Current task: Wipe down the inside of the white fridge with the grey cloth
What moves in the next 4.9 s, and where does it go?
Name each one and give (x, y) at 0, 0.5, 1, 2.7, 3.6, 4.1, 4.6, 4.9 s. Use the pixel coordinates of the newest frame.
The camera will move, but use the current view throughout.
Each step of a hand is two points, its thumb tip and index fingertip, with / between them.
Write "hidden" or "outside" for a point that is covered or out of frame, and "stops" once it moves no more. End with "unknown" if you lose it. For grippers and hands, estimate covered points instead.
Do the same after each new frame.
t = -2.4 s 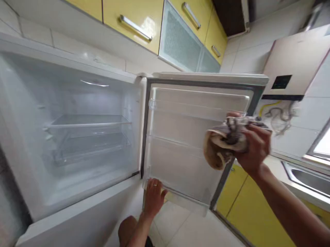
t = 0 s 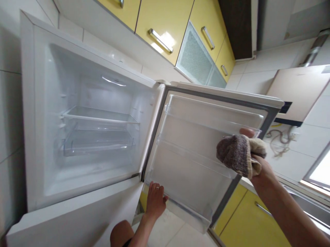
grey and cream cloth: hidden hidden (160, 126) (211, 116) (171, 99) (133, 125) (111, 176) (92, 184)
left hand: (165, 196)/(164, 193) (165, 196)/(164, 193) (165, 197)/(164, 194) (160, 198)/(160, 197) (165, 199)/(165, 191) (172, 199)/(170, 185) (125, 206)/(126, 208) (86, 208)/(77, 199)

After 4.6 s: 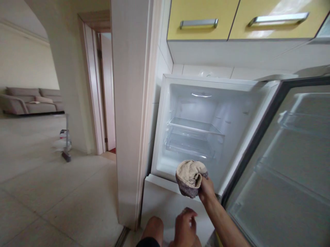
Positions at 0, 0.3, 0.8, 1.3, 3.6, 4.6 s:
grey and cream cloth: (191, 177) (178, 175) (165, 170) hidden (205, 171) (169, 160)
left hand: (200, 217)/(201, 219) (174, 191)/(170, 181) (167, 169)/(161, 164) unknown
right hand: (194, 174)/(196, 173) (185, 177)/(189, 171) (174, 182)/(175, 172) (190, 191)/(187, 188) (191, 188)/(188, 189) (191, 188)/(188, 188)

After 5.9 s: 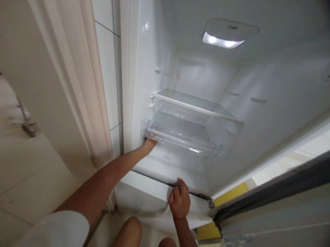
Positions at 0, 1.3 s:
left hand: (161, 141)/(161, 137) (151, 162)/(156, 146)

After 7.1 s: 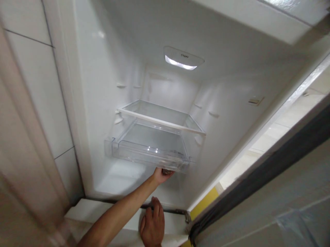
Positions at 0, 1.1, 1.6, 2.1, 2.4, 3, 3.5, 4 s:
grey and cream cloth: (168, 169) (70, 232) outside outside outside (231, 223) (167, 132) (156, 149)
left hand: (164, 159)/(169, 159) outside/(68, 226) outside/(82, 229) unknown
right hand: (150, 215)/(147, 208) (150, 213)/(146, 210) outside/(128, 246) outside/(132, 243) outside/(156, 238) outside/(261, 215) (163, 137)/(177, 124) (145, 138)/(154, 132)

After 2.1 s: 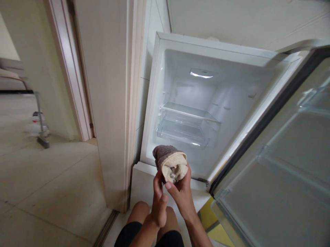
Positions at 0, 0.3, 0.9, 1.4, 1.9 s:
grey and cream cloth: (171, 163) (177, 170) (228, 146) (194, 117) (182, 133)
left hand: (161, 191)/(160, 170) (176, 215)/(173, 184) (169, 175)/(170, 179) (173, 135)/(173, 127) (172, 132)/(171, 130)
right hand: (166, 182)/(181, 160) (179, 176)/(191, 164) (235, 146)/(243, 144) (192, 119)/(199, 112) (175, 125)/(180, 123)

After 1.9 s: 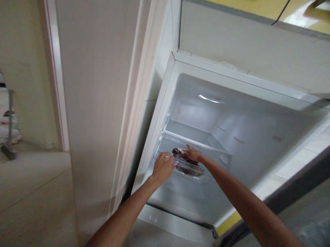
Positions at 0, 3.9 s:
grey and cream cloth: (186, 162) (168, 134)
right hand: (179, 152)/(183, 147) (163, 129)/(162, 128)

